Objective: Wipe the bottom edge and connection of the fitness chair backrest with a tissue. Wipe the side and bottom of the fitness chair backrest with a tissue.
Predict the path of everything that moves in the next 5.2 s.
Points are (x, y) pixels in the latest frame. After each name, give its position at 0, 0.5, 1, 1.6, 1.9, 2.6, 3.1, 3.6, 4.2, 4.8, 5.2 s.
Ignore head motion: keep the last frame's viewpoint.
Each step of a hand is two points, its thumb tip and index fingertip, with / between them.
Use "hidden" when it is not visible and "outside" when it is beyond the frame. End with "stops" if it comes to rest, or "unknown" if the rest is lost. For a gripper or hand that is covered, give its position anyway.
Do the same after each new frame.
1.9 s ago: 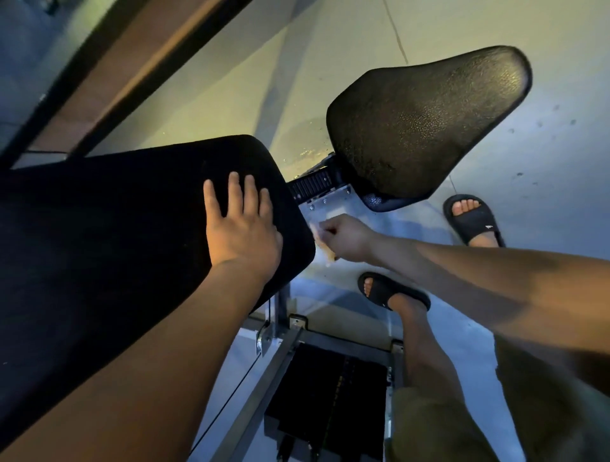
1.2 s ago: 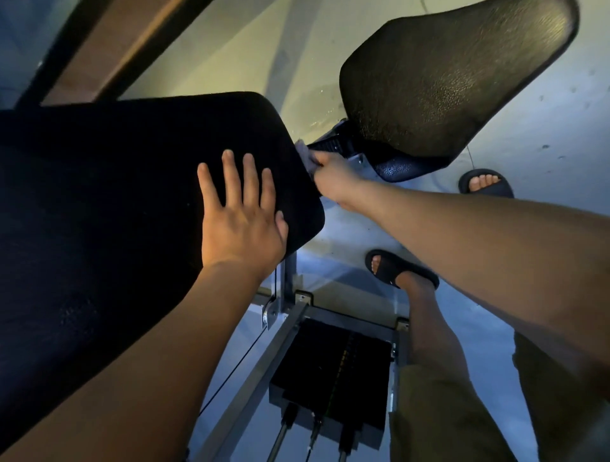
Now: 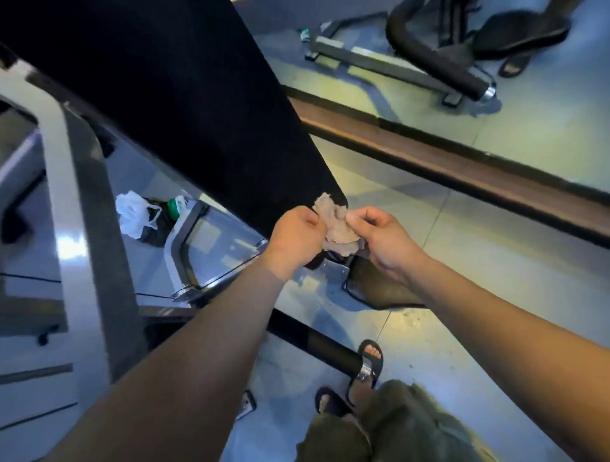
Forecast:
crumpled beige tissue: (335, 226) (298, 213) (364, 173) (346, 167) (330, 149) (281, 235) (228, 218) (240, 221) (205, 198) (252, 229) (229, 215)
left hand: (322, 224)/(321, 228) (284, 214)/(282, 209) (309, 187)/(321, 188) (282, 197)/(312, 210) (275, 169)/(264, 178) (265, 232)/(267, 241) (231, 212)/(228, 211) (248, 225)/(233, 218) (215, 202)/(202, 194) (271, 233)/(242, 228) (241, 212)/(224, 208)
right hand: (348, 216)/(345, 222) (315, 198)/(308, 180) (342, 134)/(346, 155) (312, 162)/(309, 166) (306, 151)/(280, 148) (265, 181)/(260, 180) (242, 178)/(228, 186) (239, 181)/(224, 188) (236, 182)/(225, 188) (238, 182)/(223, 188) (241, 183)/(229, 188)

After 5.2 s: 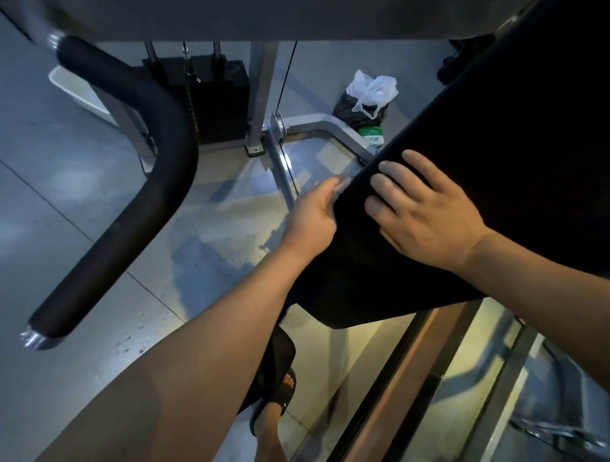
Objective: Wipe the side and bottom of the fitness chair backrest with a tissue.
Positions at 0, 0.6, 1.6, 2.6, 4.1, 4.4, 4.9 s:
crumpled beige tissue: (341, 185) (318, 202) (287, 233) (276, 245) (267, 284) (253, 263) (268, 281)
left hand: (342, 201)/(352, 180) (309, 210)/(321, 202) (280, 243)/(291, 233) (276, 251)/(284, 249) (270, 292)/(273, 282) (257, 268)/(263, 264) (280, 277)/(288, 281)
right hand: (382, 208)/(378, 191) (363, 243)/(352, 207) (358, 239)/(350, 206) (356, 238)/(351, 207) (344, 258)/(334, 229) (341, 260)/(333, 231) (339, 263)/(334, 232)

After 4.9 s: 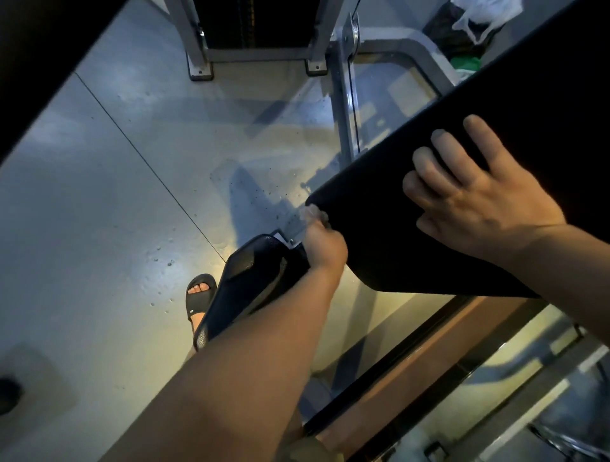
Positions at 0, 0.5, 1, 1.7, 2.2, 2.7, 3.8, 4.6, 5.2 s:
crumpled beige tissue: (311, 215) (321, 202) (346, 229) (407, 191) (425, 202) (450, 222) (542, 359) outside outside
left hand: (327, 214)/(335, 221) (317, 214)/(323, 202) (344, 237)/(351, 230) (395, 211)/(407, 194) (417, 215)/(421, 196) (445, 239)/(448, 219) (569, 341)/outside (535, 51)/(549, 10) (560, 141)/outside
right hand: (424, 204)/(428, 156) (450, 215)/(447, 177) (491, 255)/(484, 198) (550, 282)/(553, 225) (531, 272)/(542, 219) (533, 271)/(540, 219) (513, 361)/(531, 325) outside outside

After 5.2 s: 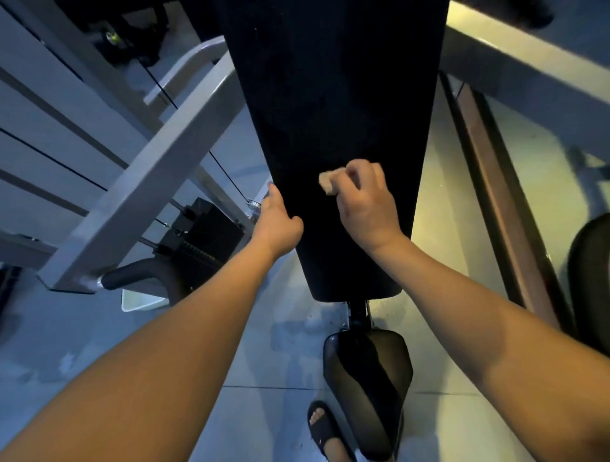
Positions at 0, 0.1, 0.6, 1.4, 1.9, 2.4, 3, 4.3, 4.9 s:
crumpled beige tissue: (330, 181) (329, 186) (369, 175) (410, 166) (389, 223) (309, 278) (335, 276) (334, 133) (260, 119)
left hand: (303, 218)/(286, 180) (303, 219)/(279, 179) (321, 222)/(328, 167) (317, 234)/(329, 173) (305, 229)/(319, 187) (292, 250)/(313, 227) (306, 258)/(324, 231) (236, 153)/(253, 77) (145, 140)/(157, 115)
right hand: (347, 188)/(344, 187) (342, 191)/(339, 187) (382, 186)/(382, 180) (423, 184)/(419, 173) (396, 233)/(398, 225) (317, 283)/(315, 279) (334, 285)/(333, 279) (339, 157)/(334, 141) (273, 142)/(266, 122)

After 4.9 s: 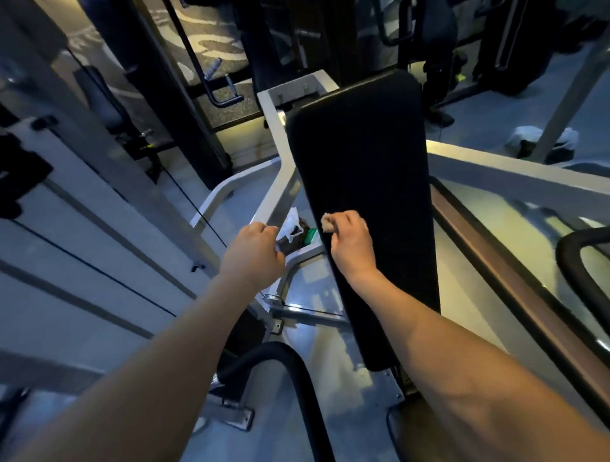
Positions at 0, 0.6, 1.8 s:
crumpled beige tissue: (328, 223) (272, 295) (159, 319)
left hand: (274, 249)/(272, 233) (248, 280)/(254, 283) (145, 320)/(154, 316)
right hand: (340, 236)/(332, 224) (271, 279)/(274, 280) (165, 287)/(181, 309)

